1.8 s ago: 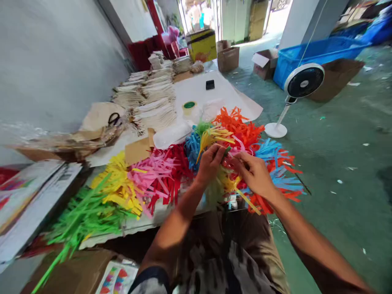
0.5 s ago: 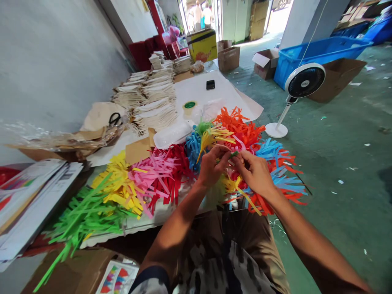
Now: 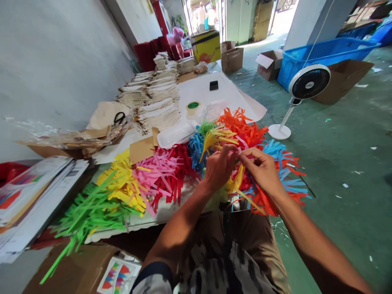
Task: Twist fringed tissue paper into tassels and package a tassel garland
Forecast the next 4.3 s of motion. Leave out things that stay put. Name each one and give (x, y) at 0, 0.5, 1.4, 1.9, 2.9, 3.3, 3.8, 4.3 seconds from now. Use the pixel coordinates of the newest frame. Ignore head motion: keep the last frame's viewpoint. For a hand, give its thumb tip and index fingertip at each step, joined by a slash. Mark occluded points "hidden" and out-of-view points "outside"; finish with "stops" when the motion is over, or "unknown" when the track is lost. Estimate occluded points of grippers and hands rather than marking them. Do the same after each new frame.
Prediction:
multicolored tassel garland on white string: (236, 181) (240, 178) (268, 185) (256, 173) (194, 176) (185, 195) (184, 205) (189, 205)
pink paper tassel: hidden hidden hidden hidden hidden hidden (191, 175) (206, 110)
left hand: (239, 154)/(239, 151) (234, 160)/(235, 163) unknown
right hand: (238, 156)/(240, 160) (250, 146)/(250, 153) (298, 109)/(292, 118) outside/(373, 103) (247, 166)/(245, 174) (222, 191)/(223, 198) (217, 193)/(219, 201) (214, 196)/(215, 202)

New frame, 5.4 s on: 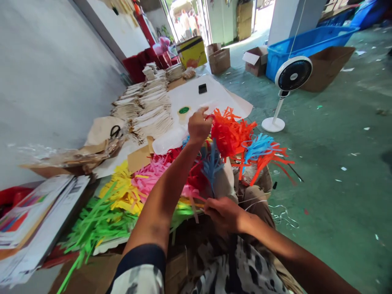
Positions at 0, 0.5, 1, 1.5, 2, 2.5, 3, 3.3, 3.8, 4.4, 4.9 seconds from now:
multicolored tassel garland on white string: (187, 204) (198, 210) (205, 204) (208, 197) (213, 197) (213, 200) (210, 197) (208, 199) (210, 200) (210, 199) (216, 202)
orange paper tassel: (271, 158) (273, 158) (236, 135) (225, 147) (223, 152) (223, 151) (218, 161) (218, 165) (218, 166) (220, 172) (227, 173)
left hand: (210, 120)/(211, 112) (263, 175)/(265, 177) (223, 125)/(220, 125) (222, 159)/(218, 157) (230, 168)/(226, 167) (230, 165)/(226, 164) (220, 156)/(218, 160) (222, 157)/(219, 162) (221, 156)/(219, 163) (226, 161)/(222, 159) (227, 160)/(227, 161)
right hand: (208, 212)/(208, 216) (223, 216)/(223, 221) (228, 187)/(227, 190) (234, 165)/(233, 169) (233, 163)/(232, 165) (232, 162)/(233, 168) (232, 164)/(235, 159) (230, 166)/(231, 159) (230, 166)/(232, 159) (230, 167)/(231, 158) (230, 168)/(229, 166)

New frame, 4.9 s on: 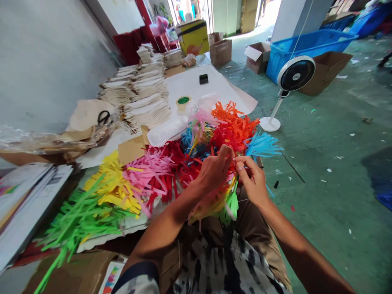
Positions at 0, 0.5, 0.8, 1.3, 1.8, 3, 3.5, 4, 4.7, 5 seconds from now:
blue paper tassel: (262, 145) (262, 145) (263, 143) (242, 128) (221, 162) (221, 167) (216, 163) (220, 165) stops
left hand: (233, 157)/(231, 157) (240, 156)/(238, 159) (254, 161)/(249, 162) (234, 114)/(231, 115) (231, 159)/(227, 166) (230, 165)/(228, 163) (227, 155)/(222, 163) stops
right hand: (236, 165)/(233, 163) (242, 173)/(239, 178) (238, 175)/(237, 176) (237, 172)/(240, 177) (235, 164)/(236, 165) (231, 163)/(231, 163) (231, 164)/(232, 166) (226, 169)/(231, 177) (227, 168)/(232, 176) (225, 171)/(234, 178)

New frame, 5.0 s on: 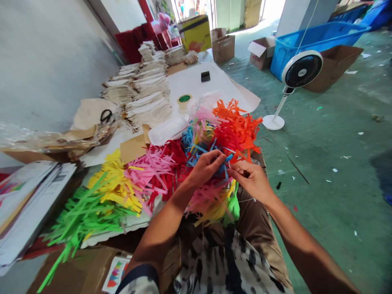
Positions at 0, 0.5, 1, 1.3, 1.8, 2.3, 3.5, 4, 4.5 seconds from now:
multicolored tassel garland on white string: (217, 198) (217, 199) (217, 199) (219, 199) (222, 199) (224, 194) (242, 188) stops
blue paper tassel: (222, 167) (222, 169) (223, 170) (222, 173) (213, 161) (218, 181) (234, 178) stops
red paper tassel: hidden hidden hidden hidden (226, 140) (225, 142) (232, 124) (243, 137) (249, 140)
left hand: (230, 155)/(224, 164) (231, 156)/(225, 165) (232, 163)/(228, 161) (231, 161)/(229, 164) (233, 170)/(226, 175) (218, 153)/(217, 156) (220, 108)/(223, 111) (223, 121)/(222, 121) (250, 147)/(249, 154)
right hand: (226, 171)/(235, 179) (226, 170)/(236, 178) (226, 170)/(238, 178) (228, 170)/(235, 177) (239, 160)/(237, 167) (243, 157)/(241, 162) (269, 150)/(265, 153) (268, 151)/(265, 157) (267, 153)/(264, 158)

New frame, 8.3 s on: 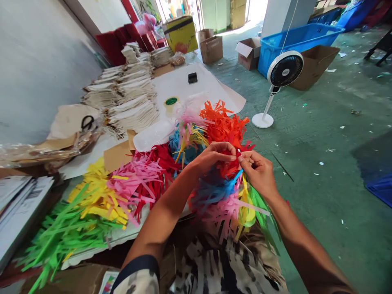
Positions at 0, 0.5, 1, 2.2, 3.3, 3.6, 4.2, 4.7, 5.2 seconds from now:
multicolored tassel garland on white string: (229, 201) (231, 199) (230, 198) (229, 199) (226, 189) (227, 189) (227, 191) (228, 193) (229, 195)
pink paper tassel: (191, 118) (191, 118) (191, 118) (191, 118) (191, 117) (192, 119) (181, 101) (160, 115) (221, 164)
left hand: (240, 160)/(234, 157) (240, 161)/(234, 160) (235, 149)/(230, 150) (242, 151)/(237, 153) (191, 133)/(202, 132) (189, 132)/(192, 134) (169, 88)/(172, 85) (142, 84)/(139, 84) (233, 149)/(236, 147)
right hand: (239, 158)/(237, 160) (241, 155)/(240, 159) (240, 156)/(239, 163) (236, 156)/(238, 165) (243, 148)/(241, 150) (242, 149)/(240, 150) (242, 150)/(240, 152) stops

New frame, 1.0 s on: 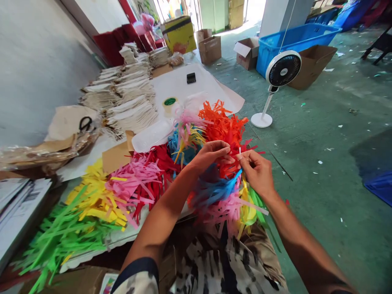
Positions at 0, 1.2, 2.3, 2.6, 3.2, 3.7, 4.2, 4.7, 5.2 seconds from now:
multicolored tassel garland on white string: (230, 198) (228, 200) (225, 189) (226, 189) (226, 192) (227, 193) (228, 195) stops
pink paper tassel: (190, 118) (190, 118) (189, 117) (191, 119) (179, 101) (159, 115) (219, 164) (227, 161) (229, 162)
left hand: (234, 149)/(229, 151) (241, 151)/(236, 153) (190, 133)/(201, 132) (188, 132)/(191, 135) (167, 89)/(170, 85) (139, 85)/(136, 84) (231, 150)/(235, 147) (236, 156)/(232, 153) (236, 155)/(231, 156)
right hand: (238, 156)/(238, 163) (235, 157)/(237, 165) (242, 148)/(240, 150) (240, 149)/(239, 150) (241, 150)/(238, 152) (241, 151)/(239, 153) (239, 151)/(238, 154) stops

